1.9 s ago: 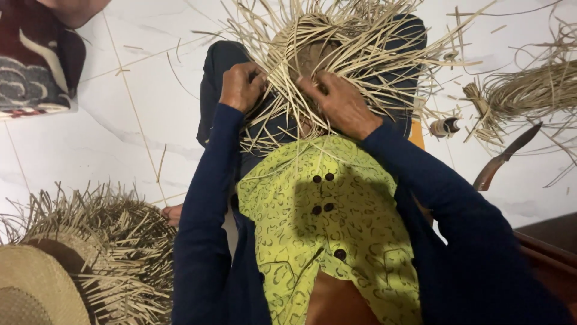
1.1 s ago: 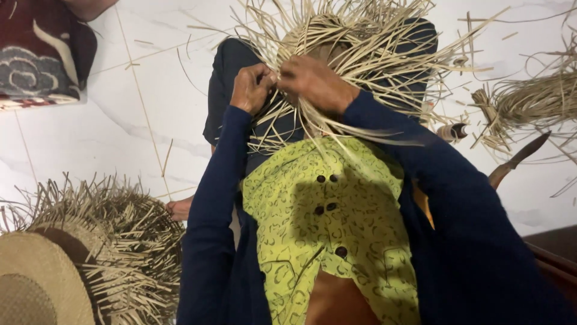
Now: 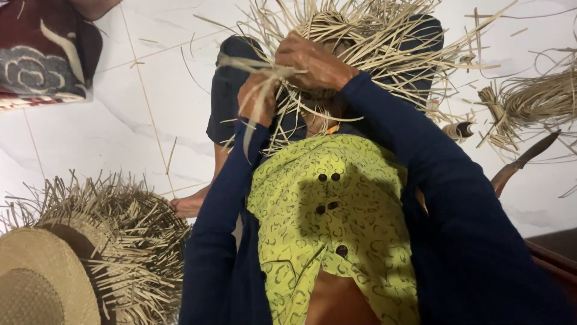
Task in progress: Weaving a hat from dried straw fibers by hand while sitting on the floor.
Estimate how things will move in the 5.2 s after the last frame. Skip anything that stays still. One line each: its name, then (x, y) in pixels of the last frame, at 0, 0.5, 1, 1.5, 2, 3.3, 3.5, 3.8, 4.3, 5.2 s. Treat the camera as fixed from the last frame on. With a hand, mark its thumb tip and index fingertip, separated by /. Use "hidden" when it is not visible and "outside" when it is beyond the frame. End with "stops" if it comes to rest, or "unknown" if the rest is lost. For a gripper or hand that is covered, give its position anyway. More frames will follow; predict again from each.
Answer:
left hand: (271, 80)/(274, 75) (277, 79)/(274, 75) (274, 81)/(264, 73) (274, 81)/(267, 76) (277, 76)/(269, 69) (280, 72)/(277, 69) (280, 70)/(278, 68) (280, 72)/(280, 69) (281, 71)/(281, 70) (283, 67)/(282, 67)
right hand: (278, 82)/(282, 73) (281, 62)/(281, 68) (281, 48)/(280, 44) (277, 73)/(281, 75) (282, 66)/(282, 73) (276, 68)/(284, 57) (282, 64)/(290, 64) (292, 62)/(286, 68) (297, 65)/(290, 59) (293, 66)/(295, 67)

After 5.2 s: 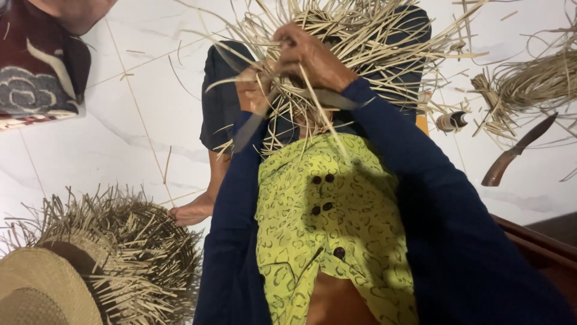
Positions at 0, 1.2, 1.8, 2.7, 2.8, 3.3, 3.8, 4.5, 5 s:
left hand: (271, 70)/(270, 71) (276, 67)/(277, 65) (280, 65)/(277, 72) (278, 65)/(276, 68) (275, 64)/(276, 65) (229, 31)/(233, 34) (267, 66)/(270, 67) (280, 57)/(277, 69) (280, 59)/(272, 63)
right hand: (281, 69)/(283, 70) (285, 58)/(287, 56) (287, 62)/(292, 66) (284, 45)/(294, 52) (284, 52)/(295, 64) (305, 105)/(306, 127) (339, 137)/(346, 137) (303, 51)/(299, 53) (295, 51)/(296, 51)

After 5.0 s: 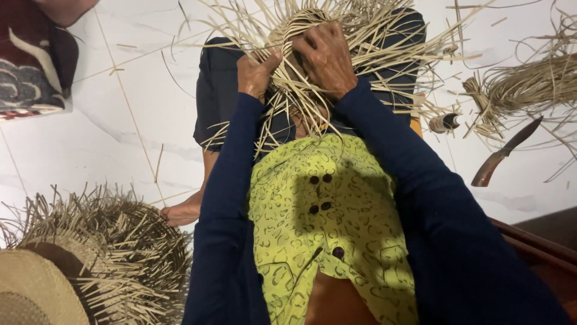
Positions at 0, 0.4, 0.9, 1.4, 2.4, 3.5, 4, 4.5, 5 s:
partly woven straw hat: (312, 50) (310, 48) (311, 49) (321, 48) (320, 53) (318, 60) (317, 61) (313, 60) (312, 57)
left hand: (279, 54)/(271, 59) (279, 55)/(276, 57) (280, 54)/(273, 64) (288, 50)/(270, 64) (284, 57)/(275, 65) (275, 37)/(267, 42) (274, 82)/(265, 84) (262, 80)/(263, 81) (264, 80)/(266, 83)
right hand: (295, 47)/(296, 47) (306, 56)/(305, 52) (310, 56)/(313, 62) outside (294, 55)/(289, 56) (253, 119)/(251, 118) (252, 126)/(258, 127) (258, 135)/(244, 140) (310, 96)/(305, 95)

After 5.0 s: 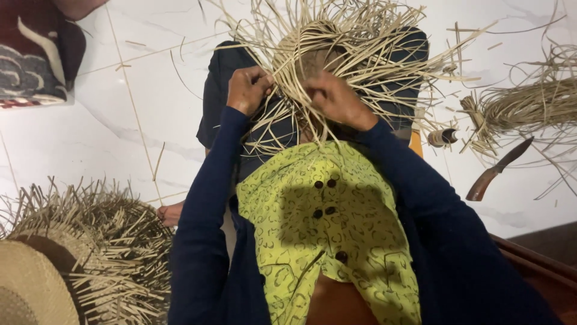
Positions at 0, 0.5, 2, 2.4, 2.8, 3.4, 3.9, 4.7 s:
right hand: (314, 98)/(309, 96) (295, 68)/(292, 69) (297, 117)/(310, 115) (394, 41)/(377, 51) (309, 74)/(302, 74) (304, 78)/(293, 75) (314, 35)/(307, 41) (271, 72)/(278, 72)

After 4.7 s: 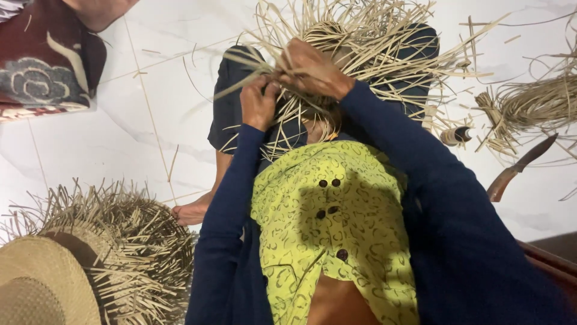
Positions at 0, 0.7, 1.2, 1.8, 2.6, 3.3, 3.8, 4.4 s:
left hand: (274, 87)/(276, 84) (274, 80)/(274, 81) (273, 80)/(272, 77) (276, 77)/(276, 79) (280, 74)/(276, 75) (282, 71)/(278, 75) (284, 70)/(279, 74) (281, 68)/(278, 67)
right hand: (276, 75)/(283, 75) (273, 72)/(280, 72) (275, 73)/(277, 72) (286, 76)/(289, 77) (273, 60)/(283, 57) (277, 61)/(288, 58) (281, 42)/(284, 40) (291, 78)/(300, 80)

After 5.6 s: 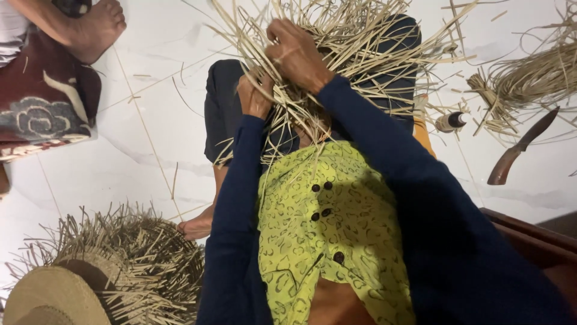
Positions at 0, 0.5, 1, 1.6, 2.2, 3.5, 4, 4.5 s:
partly woven straw hat: (314, 60) (314, 61) (313, 64) (310, 69) (300, 80) (304, 72) stops
bundle of dried straw fibers: (534, 74) (534, 74) (534, 74) (534, 74) (534, 74) outside outside outside
left hand: (269, 76)/(269, 77) (271, 75)/(271, 70) (266, 79)/(268, 83) (265, 59)/(261, 84) (163, 59)/(178, 57) (223, 101)/(222, 93) (220, 99)/(220, 90) (219, 107)/(219, 98)
right hand: (267, 48)/(279, 60) (276, 63)/(279, 67) (283, 74)/(291, 82) (307, 115)/(309, 137) (294, 156)/(302, 162) (517, 69)/(516, 66) (556, 74)/(544, 68) (552, 60)/(555, 61)

